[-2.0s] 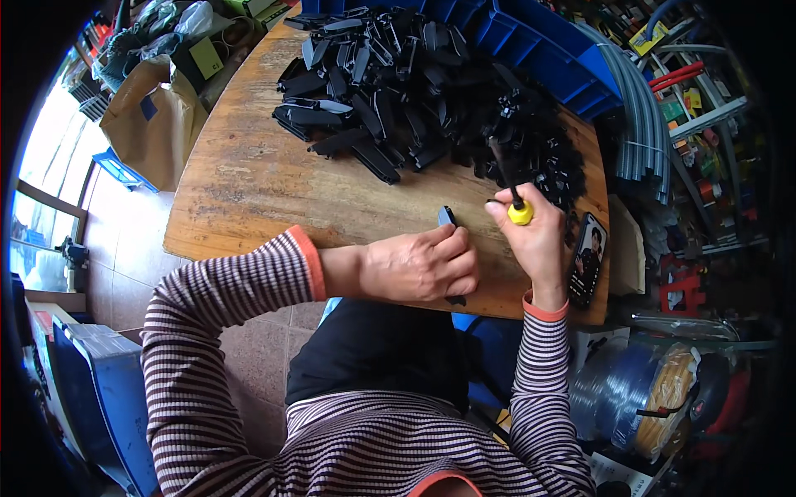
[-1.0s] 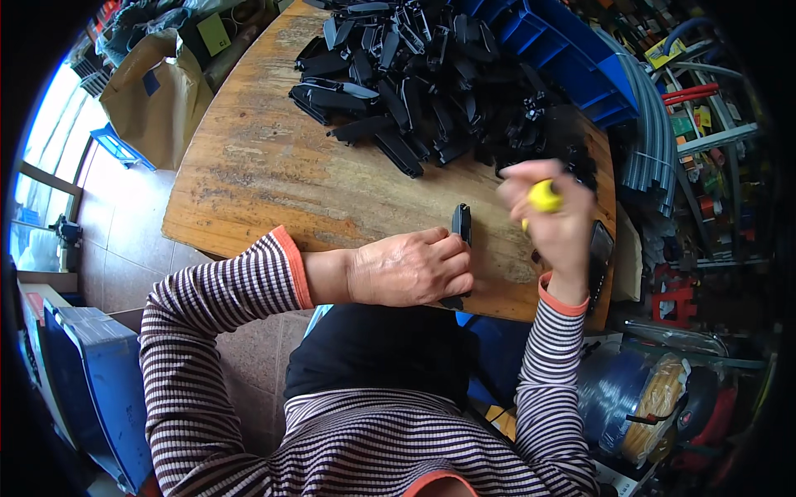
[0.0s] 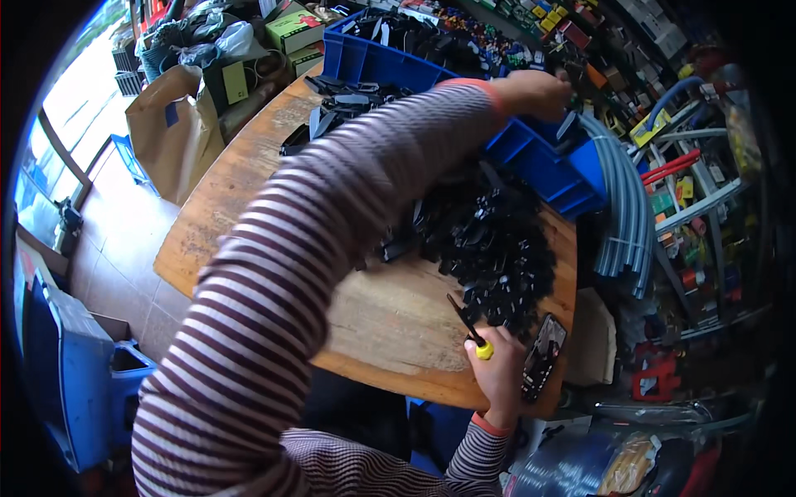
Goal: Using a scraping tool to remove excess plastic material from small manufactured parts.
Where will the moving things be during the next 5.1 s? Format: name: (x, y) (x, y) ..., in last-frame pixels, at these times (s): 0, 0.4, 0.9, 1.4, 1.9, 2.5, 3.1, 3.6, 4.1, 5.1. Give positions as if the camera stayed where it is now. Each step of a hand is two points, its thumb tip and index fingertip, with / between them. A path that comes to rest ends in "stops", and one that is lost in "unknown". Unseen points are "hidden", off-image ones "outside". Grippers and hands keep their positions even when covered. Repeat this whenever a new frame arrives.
yellow and black handled screwdriver: (481, 345) (485, 333) (483, 309) (442, 300) (471, 255) (474, 262) (471, 280) (467, 295) (441, 301) (482, 280)
black plastic part: hidden hidden hidden hidden hidden hidden (425, 279) (430, 299) (432, 309) (373, 261)
left hand: (551, 131)/(549, 117) (471, 169)/(493, 152) (395, 327)/(404, 305) (393, 333)/(420, 321) (387, 340)/(412, 331) (415, 264)/(420, 252) (404, 292)/(418, 277) (406, 333)/(424, 322) (400, 343)/(425, 332) (361, 255)/(386, 249)
right hand: (474, 346)/(482, 332) (474, 338)/(484, 326) (458, 301)/(466, 298) (434, 293)/(439, 286) (444, 252)/(449, 251) (462, 266)/(473, 258) (460, 286)/(470, 276) (450, 295)/(460, 286) (443, 301)/(449, 293) (472, 284)/(483, 272)

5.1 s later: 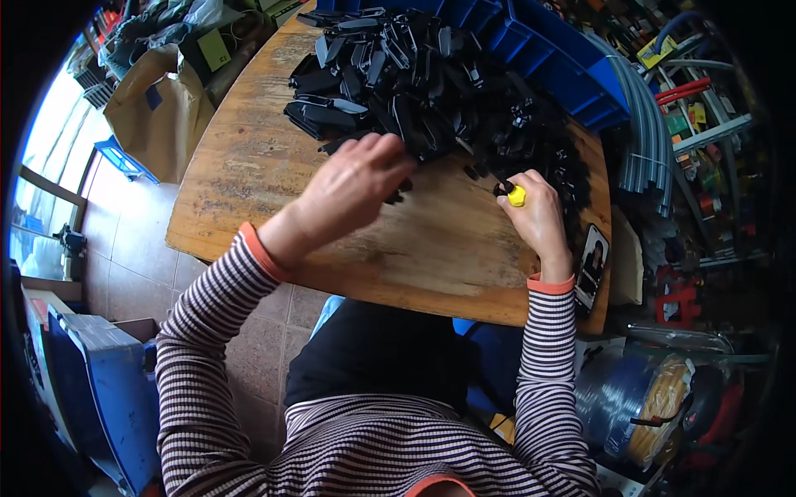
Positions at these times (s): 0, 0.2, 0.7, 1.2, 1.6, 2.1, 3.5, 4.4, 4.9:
yellow and black handled screwdriver: (514, 193) (529, 192) (497, 212) (510, 210) (495, 216) (485, 218) (511, 187) (514, 194) (528, 192)
black plastic part: hidden hidden (467, 213) (475, 221) (474, 225) (472, 224) (396, 196) (393, 197) (428, 222)
black plastic part: hidden hidden (392, 161) (392, 161) (392, 161) (392, 161) hidden (371, 159) (436, 207)
left hand: (382, 185)/(410, 172) (371, 173)/(398, 159) (435, 243)/(456, 232) (443, 262)/(465, 245) (446, 273)/(468, 256) (448, 274)/(467, 257) (372, 179)/(397, 170) (372, 189)/(373, 177) (425, 233)/(411, 217)
right hand: (503, 198)/(513, 184) (512, 195)/(523, 186) (488, 214)/(500, 209) (491, 211)/(499, 205) (486, 214)/(493, 208) (487, 216)/(496, 214) (497, 197)/(507, 186) (490, 194)/(503, 188) (502, 192)/(512, 185)

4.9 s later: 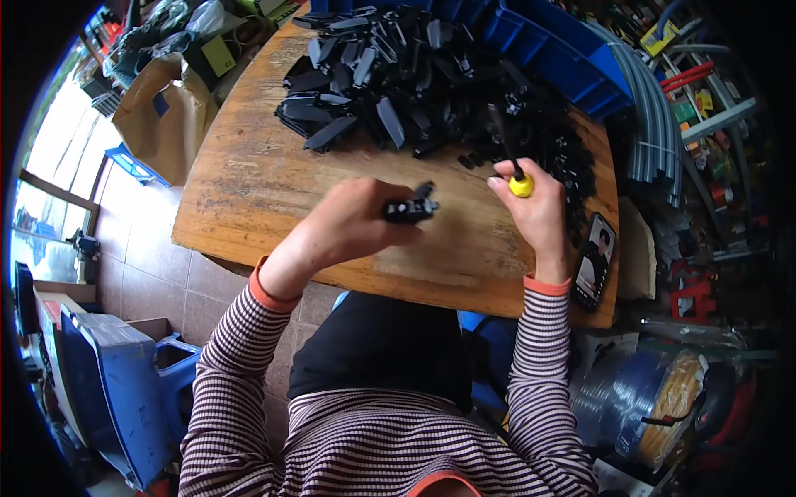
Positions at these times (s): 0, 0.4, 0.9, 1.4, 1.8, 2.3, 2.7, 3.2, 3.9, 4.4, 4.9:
yellow and black handled screwdriver: (520, 179) (486, 185) (497, 184) (450, 183) (470, 166) (536, 117) (503, 148) (469, 169) (463, 179) (515, 193) (503, 199)
black plastic part: (408, 210) (449, 196) (422, 211) (436, 237) (435, 233) (428, 236) (426, 213) (422, 210) hidden hidden hidden
black plastic part: (420, 196) (426, 230) (414, 220) (424, 205) (425, 200) (419, 194) hidden hidden hidden hidden hidden
black plastic part: hidden hidden hidden hidden hidden hidden hidden hidden hidden (460, 194) (473, 206)
left hand: (413, 223)/(400, 208) (459, 222)/(446, 217) (428, 243)/(419, 228) (433, 255)/(433, 229) (432, 251)/(434, 226) (428, 253)/(434, 227) (416, 223)/(432, 201) (412, 197)/(443, 185) (461, 64)/(463, 50) (446, 226)/(455, 210) (449, 253)/(461, 240)
right hand: (493, 180)/(503, 173) (469, 190)/(477, 175) (471, 180)/(480, 175) (448, 182)/(445, 172) (448, 155)/(454, 149) (465, 101)/(470, 106) (479, 147)/(485, 142) (464, 170)/(467, 159) (460, 184)/(464, 171) (499, 191)/(504, 183) (488, 198)/(491, 188)

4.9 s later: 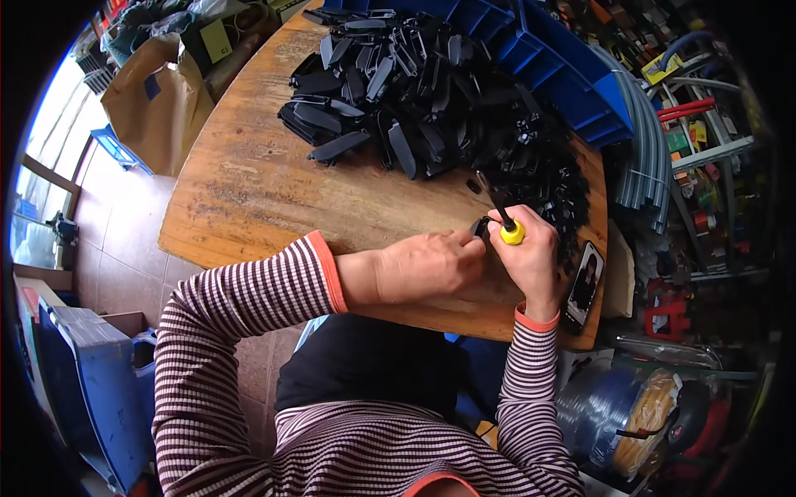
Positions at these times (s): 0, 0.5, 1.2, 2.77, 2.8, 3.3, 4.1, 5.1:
yellow and black handled screwdriver: (509, 226) (480, 241) (491, 183) (514, 219) (513, 218) (506, 222) (590, 211) (527, 239)
black plastic part: (479, 231) (470, 247) hidden hidden hidden hidden hidden hidden
black plastic part: hidden hidden hidden (468, 222) (467, 222) (475, 229) (478, 238) hidden
black plastic part: hidden hidden hidden (399, 187) (399, 187) (399, 187) (399, 187) (477, 248)
left hand: (451, 276)/(464, 263) (451, 290)/(461, 277) (462, 264)/(485, 254) (462, 232)/(470, 205) (459, 232)/(467, 204) (452, 266)/(471, 243) (459, 268)/(486, 256) (455, 252)/(491, 235)
right hand: (495, 224)/(499, 215) (482, 238)/(485, 224) (482, 180)/(492, 177) (496, 215)/(508, 210) (496, 214)/(507, 210) (490, 218)/(500, 213) (548, 186)/(547, 188) (508, 235)/(519, 231)

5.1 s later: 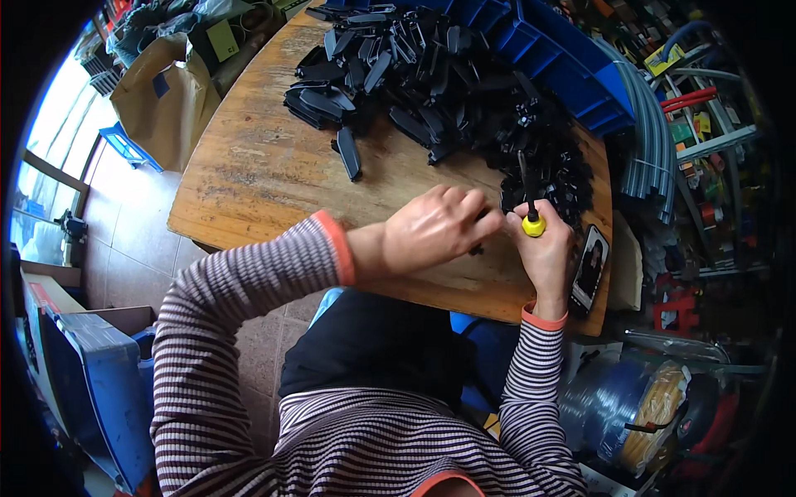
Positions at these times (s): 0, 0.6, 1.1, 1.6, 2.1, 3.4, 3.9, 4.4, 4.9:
yellow and black handled screwdriver: (532, 219) (471, 186) (503, 167) (501, 137) (514, 209) (523, 189) (486, 208) (526, 193) (516, 185)
black plastic part: (480, 221) (451, 200) (446, 197) (452, 200) (477, 122) hidden hidden hidden hidden
black plastic part: (348, 153) (348, 153) (348, 153) (348, 153) hidden (451, 202) (468, 216) (466, 218) (482, 228)
left hand: (461, 231)/(495, 213) (436, 243)/(460, 219) (433, 243)/(454, 221) (434, 241)/(458, 222) (480, 146)/(495, 132) (432, 219)/(450, 200) (436, 258)/(465, 243) (433, 264)/(458, 247) (458, 221)/(484, 210)
right hand: (513, 215)/(523, 211) (469, 189)/(473, 176) (475, 166)/(477, 162) (486, 126)/(489, 130) (503, 211)/(512, 202) (510, 191)/(517, 187) (477, 209)/(488, 201) (493, 191)/(500, 186) (508, 180)/(516, 175)

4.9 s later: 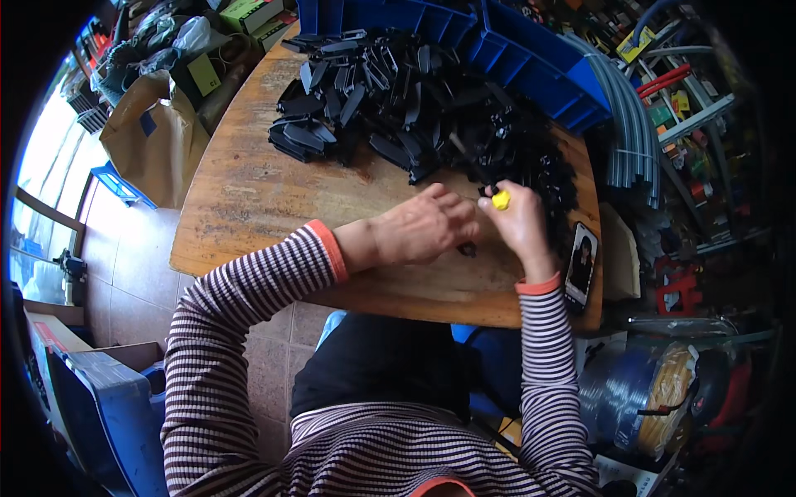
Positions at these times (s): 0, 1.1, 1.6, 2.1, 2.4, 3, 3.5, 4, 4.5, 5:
yellow and black handled screwdriver: (498, 196) (496, 217) (487, 222) (506, 179) (524, 185) (508, 198) (526, 197) (516, 204) (498, 203) (511, 194)
black plastic part: (389, 150) (463, 231) (467, 234) (463, 233) (465, 233) (408, 172) hidden hidden hidden hidden
black plastic part: hidden (387, 153) (387, 153) (387, 153) (387, 153) hidden hidden hidden (426, 197) (463, 208)
left hand: (444, 238)/(468, 225) (438, 263)/(462, 252) (443, 267)/(464, 254) (444, 265)/(461, 255) (443, 262)/(462, 253) (397, 182)/(410, 170) (374, 162)/(391, 153) (374, 154)/(393, 141) (432, 233)/(445, 218) (440, 235)/(458, 219)
right hand: (490, 193)/(497, 187) (481, 219)/(484, 210) (476, 221)/(481, 212) (499, 167)/(501, 171) (517, 161)/(516, 168) (493, 202)/(507, 199) (503, 202)/(513, 195) (490, 205)/(497, 201) (477, 201)/(486, 198) (487, 190)/(494, 187)

